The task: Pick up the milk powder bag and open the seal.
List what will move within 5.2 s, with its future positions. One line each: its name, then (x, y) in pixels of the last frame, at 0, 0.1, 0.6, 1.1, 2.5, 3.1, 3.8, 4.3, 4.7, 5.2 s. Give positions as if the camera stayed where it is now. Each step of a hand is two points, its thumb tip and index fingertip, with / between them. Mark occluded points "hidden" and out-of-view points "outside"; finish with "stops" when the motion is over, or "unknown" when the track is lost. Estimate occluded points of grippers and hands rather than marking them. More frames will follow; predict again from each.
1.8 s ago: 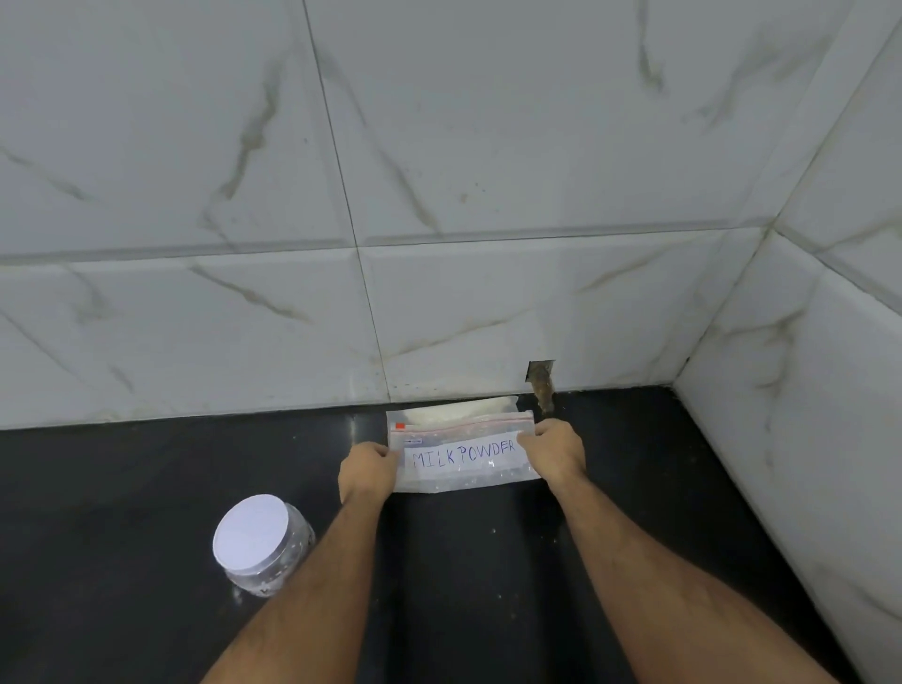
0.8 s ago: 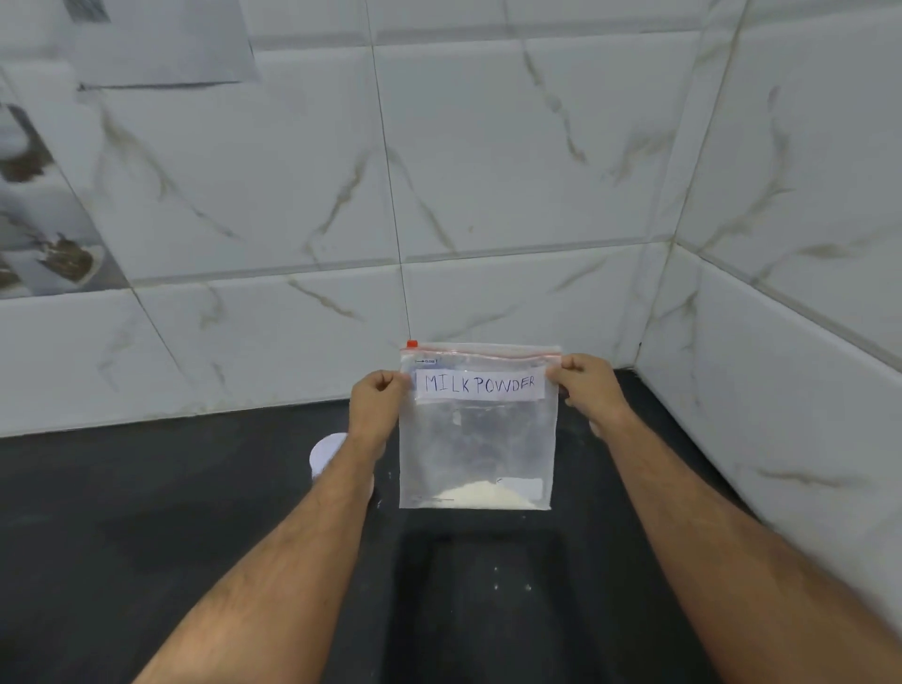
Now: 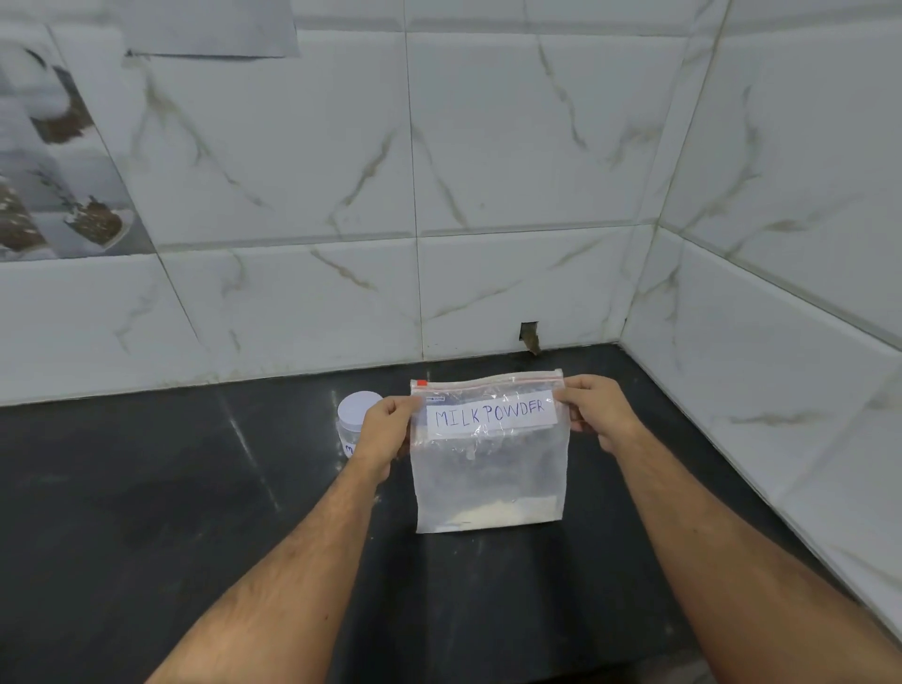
clear zip bag of milk powder: (490, 454) (491, 452) (488, 448) (478, 453) (481, 445) (473, 447) (479, 440) (487, 420) (505, 418) (512, 426)
left hand: (416, 398)/(423, 413) (415, 384)/(421, 398) (418, 377)/(424, 380) (415, 377)/(419, 382) (399, 370)/(404, 381) (387, 373)/(392, 387) (409, 363)/(412, 377) (446, 344)/(442, 382) (480, 355)/(484, 366) (484, 368)/(492, 371)
right hand: (558, 395)/(552, 391) (560, 393)/(554, 389) (481, 353)/(479, 343) (424, 370)/(425, 374) (494, 365)/(503, 373) (540, 370)/(544, 379) (517, 376)/(521, 379) (508, 360)/(512, 366) (515, 365)/(511, 373) (514, 364)/(534, 373)

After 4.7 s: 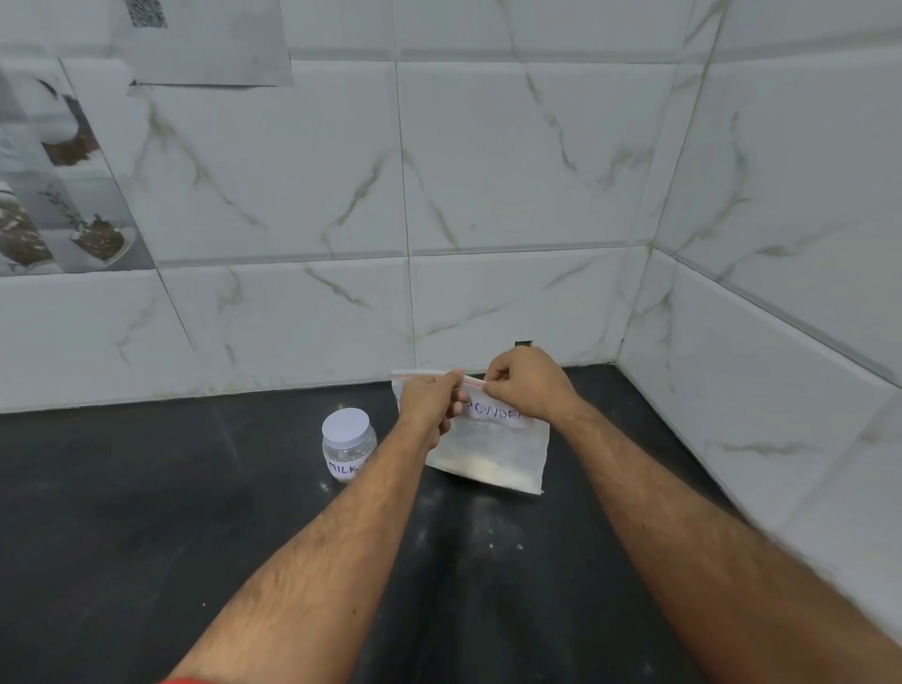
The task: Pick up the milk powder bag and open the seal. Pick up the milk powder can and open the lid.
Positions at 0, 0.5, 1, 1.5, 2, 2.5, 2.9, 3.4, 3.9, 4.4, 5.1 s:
clear zip bag of milk powder: (485, 440) (492, 448) (503, 431) (474, 412) (516, 446) (516, 457) stops
clear labeled milk powder jar: (350, 451) (350, 451) (350, 451) (350, 451) (350, 451) (350, 451) (350, 451) (350, 451) (359, 453) (404, 464) (404, 448)
white round jar lid: (345, 426) (345, 426) (345, 426) (345, 426) (345, 426) (345, 426) (345, 426) (345, 426) (354, 423) (389, 425) (389, 398)
left hand: (459, 376)/(463, 387) (463, 389)/(469, 393) (459, 373)/(459, 393) (468, 328)/(465, 346) (541, 390)/(529, 391) (487, 407)/(488, 415) (369, 400)/(367, 398) (329, 465)/(314, 438) (348, 455)/(339, 435) (375, 439)/(378, 442) (415, 391)/(421, 384)
right hand: (494, 387)/(489, 395) (494, 385)/(513, 395) (544, 364)/(545, 363) (540, 369)/(537, 372) (569, 427)/(567, 429) (564, 407)/(555, 412) (431, 423)/(427, 412) (371, 469)/(381, 423) (370, 473)/(379, 438) (389, 478)/(417, 438) (402, 445)/(403, 441)

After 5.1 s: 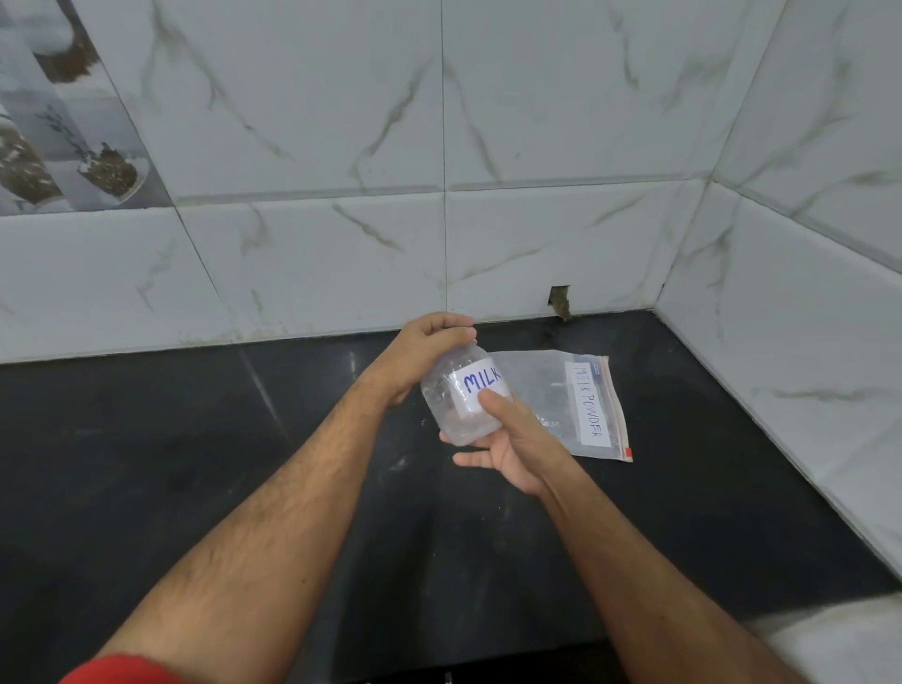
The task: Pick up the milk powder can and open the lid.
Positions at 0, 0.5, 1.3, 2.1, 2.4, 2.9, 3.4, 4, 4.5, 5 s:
clear labeled milk powder jar: (465, 395) (463, 394) (462, 402) (453, 410) (473, 400) (453, 412) (426, 416) (413, 430) (413, 444) (397, 450)
white round jar lid: (445, 343) (442, 341) (451, 356) (443, 358) (462, 356) (442, 364) (357, 391) (313, 475) (316, 487) (309, 490)
left hand: (474, 336)/(476, 329) (473, 334)/(468, 331) (431, 362)/(429, 341) (453, 362)/(438, 337) (445, 360)/(433, 340) (469, 364)/(454, 353) (350, 354)/(374, 383) (313, 484)/(304, 476) (318, 487)/(289, 484) (366, 470)/(367, 443)
right hand: (470, 391)/(457, 387) (445, 406)/(474, 369) (447, 422)/(476, 374) (436, 435)/(471, 377) (454, 423)/(492, 372) (433, 444)/(470, 382) (409, 454)/(439, 392) (393, 468)/(427, 414) (396, 487)/(426, 428) (380, 487)/(411, 437)

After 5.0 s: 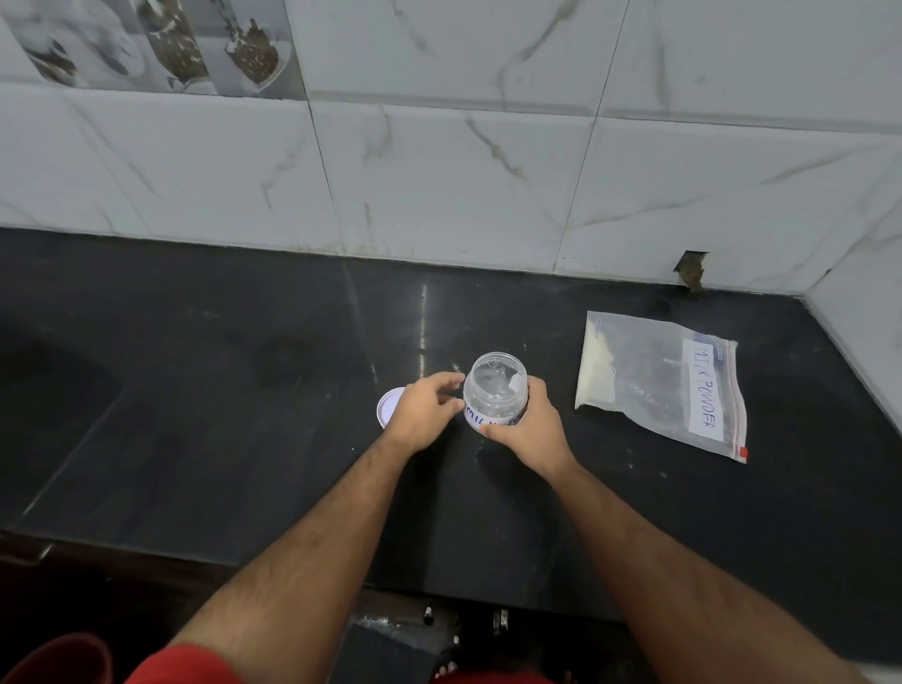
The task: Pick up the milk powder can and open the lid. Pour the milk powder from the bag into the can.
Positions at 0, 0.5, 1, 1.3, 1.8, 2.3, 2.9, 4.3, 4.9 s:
clear zip bag of milk powder: (661, 381) (661, 381) (661, 381) (661, 381) (663, 373) (669, 355) (661, 380) (687, 333) (677, 354)
left hand: (458, 406)/(462, 379) (450, 408)/(447, 389) (577, 438)/(580, 435) (662, 406)/(659, 403) (686, 394)/(683, 386) (751, 337)/(721, 339) (710, 346)/(692, 350) (642, 276)/(640, 272) (665, 310)/(674, 292)
right hand: (473, 426)/(510, 384) (491, 435)/(533, 370) (633, 413)/(639, 398) (736, 413)/(734, 408) (750, 419)/(742, 419) (754, 373)/(738, 349) (734, 376)/(737, 364) (783, 259)/(759, 258) (751, 283)/(733, 277)

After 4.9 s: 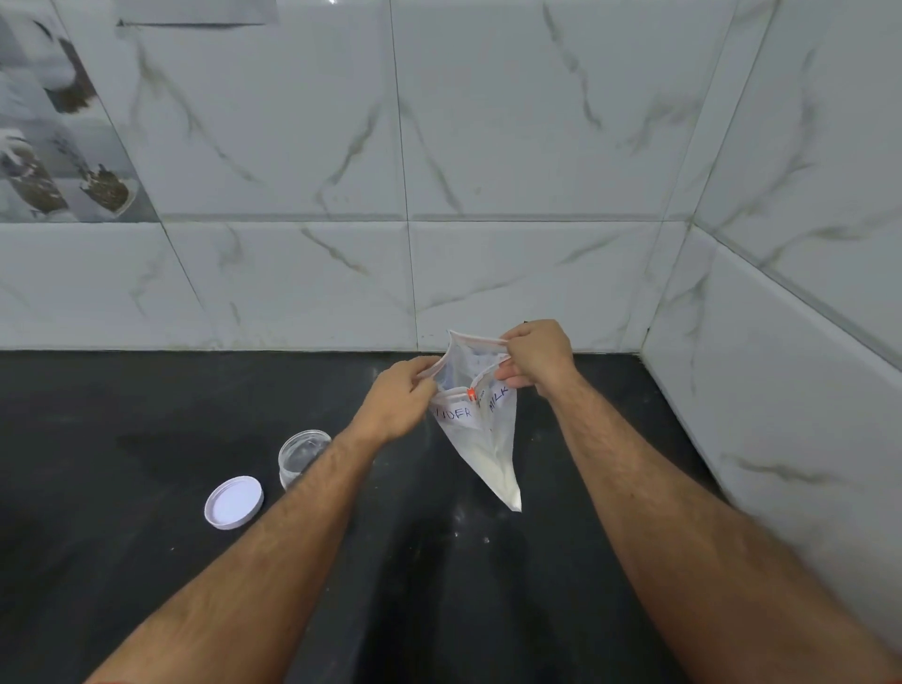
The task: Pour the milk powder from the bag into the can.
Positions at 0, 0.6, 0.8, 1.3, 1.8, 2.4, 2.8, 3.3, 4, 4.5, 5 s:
clear zip bag of milk powder: (478, 417) (475, 427) (477, 421) (466, 367) (434, 351) (380, 298) (356, 299) (356, 296) (423, 219) (372, 279) (355, 331)
left hand: (434, 379)/(451, 363) (439, 392)/(422, 406) (441, 383)/(420, 399) (444, 305)/(445, 320) (395, 288)/(406, 284) (313, 250)/(314, 238) (283, 277)/(284, 251) (269, 254)/(282, 245) (360, 172)/(369, 168) (288, 283)/(288, 280) (274, 361)/(266, 370)
right hand: (518, 349)/(502, 345) (502, 357)/(487, 355) (504, 351)/(490, 351) (548, 367)/(537, 376) (478, 346)/(458, 344) (455, 259)/(442, 260) (434, 255)/(416, 255) (448, 250)/(435, 253) (501, 370)/(436, 306) (519, 300)/(461, 273) (481, 311)/(433, 318)

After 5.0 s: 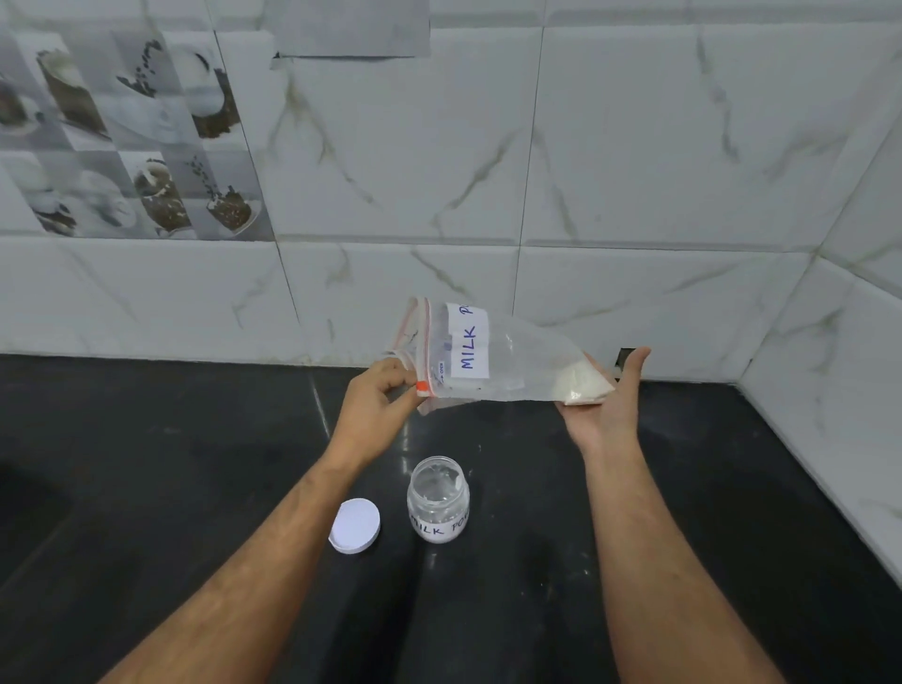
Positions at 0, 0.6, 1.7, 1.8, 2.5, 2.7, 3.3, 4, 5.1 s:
clear zip bag of milk powder: (496, 360) (486, 402) (469, 424) (469, 423) (460, 413) (456, 413) (459, 420) (463, 421) (442, 409)
left hand: (433, 390)/(426, 399) (435, 449)/(430, 451) (428, 490)/(428, 480) (430, 491)/(429, 482) (433, 487)/(427, 485) stops
right hand: (636, 345)/(569, 348) (570, 363)/(566, 374) (560, 387)/(548, 366) (558, 385)/(547, 364) (544, 359)/(532, 344) (529, 348)/(525, 346) (534, 363)/(528, 353) (546, 376)/(535, 355) (508, 343)/(497, 318)

